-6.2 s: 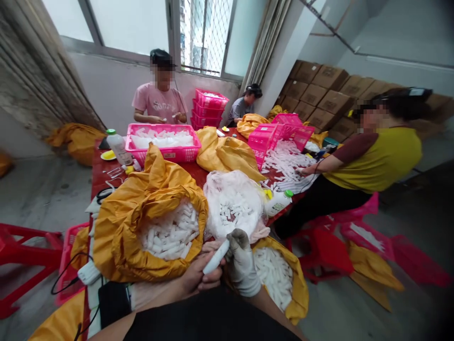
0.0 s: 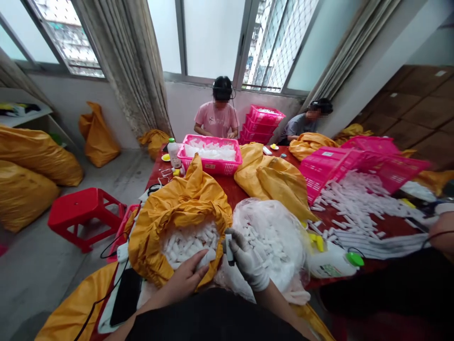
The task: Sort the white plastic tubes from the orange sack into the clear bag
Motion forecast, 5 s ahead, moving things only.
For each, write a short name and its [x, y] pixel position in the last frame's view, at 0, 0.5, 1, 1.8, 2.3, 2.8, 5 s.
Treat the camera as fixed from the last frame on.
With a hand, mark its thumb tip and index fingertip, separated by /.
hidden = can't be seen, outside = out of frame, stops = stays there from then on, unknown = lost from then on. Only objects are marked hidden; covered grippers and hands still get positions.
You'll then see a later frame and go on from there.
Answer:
white plastic tube: [206, 260] [212, 265] [212, 258] [226, 280] hidden hidden hidden
left hand: [206, 266]/[208, 252] [210, 273]/[219, 262] [213, 265]/[217, 254] [229, 292]/[235, 272] [197, 258]/[200, 257] [206, 262]/[206, 252] [207, 258]/[208, 250]
right hand: [231, 237]/[228, 231] [219, 258]/[212, 254] [220, 249]/[225, 238] [235, 272]/[239, 266] unknown

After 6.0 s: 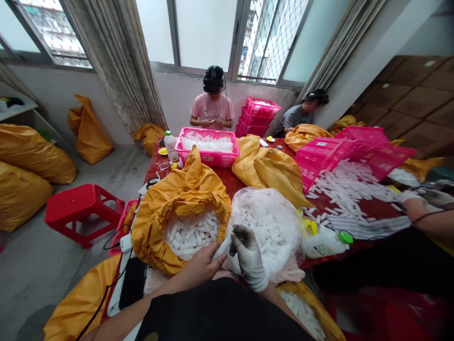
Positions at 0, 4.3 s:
left hand: [226, 256]/[228, 251] [199, 245]/[199, 235]
right hand: [232, 235]/[235, 230] [266, 229]/[261, 227]

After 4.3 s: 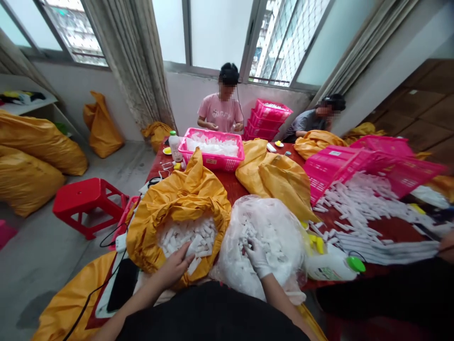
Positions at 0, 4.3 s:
left hand: [192, 254]/[193, 242] [212, 306]/[218, 295]
right hand: [264, 245]/[260, 241] [202, 265]/[202, 269]

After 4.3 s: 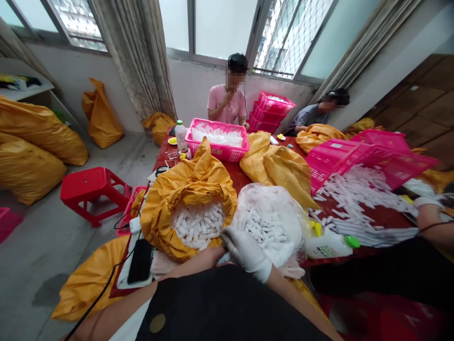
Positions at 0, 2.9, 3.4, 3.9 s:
left hand: [234, 267]/[237, 261] [209, 237]/[210, 233] [241, 243]/[243, 238] [237, 240]/[239, 235]

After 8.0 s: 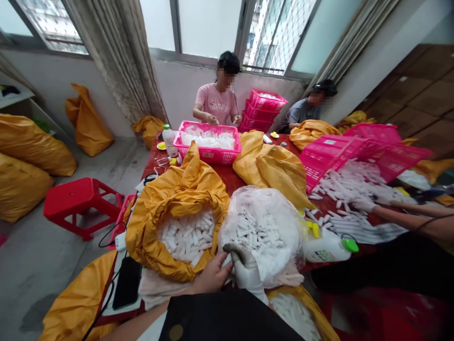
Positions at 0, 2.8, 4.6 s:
left hand: [234, 262]/[236, 259] [225, 254]/[231, 251] [193, 230]/[189, 230]
right hand: [230, 252]/[227, 247] [233, 239]/[232, 236] unknown

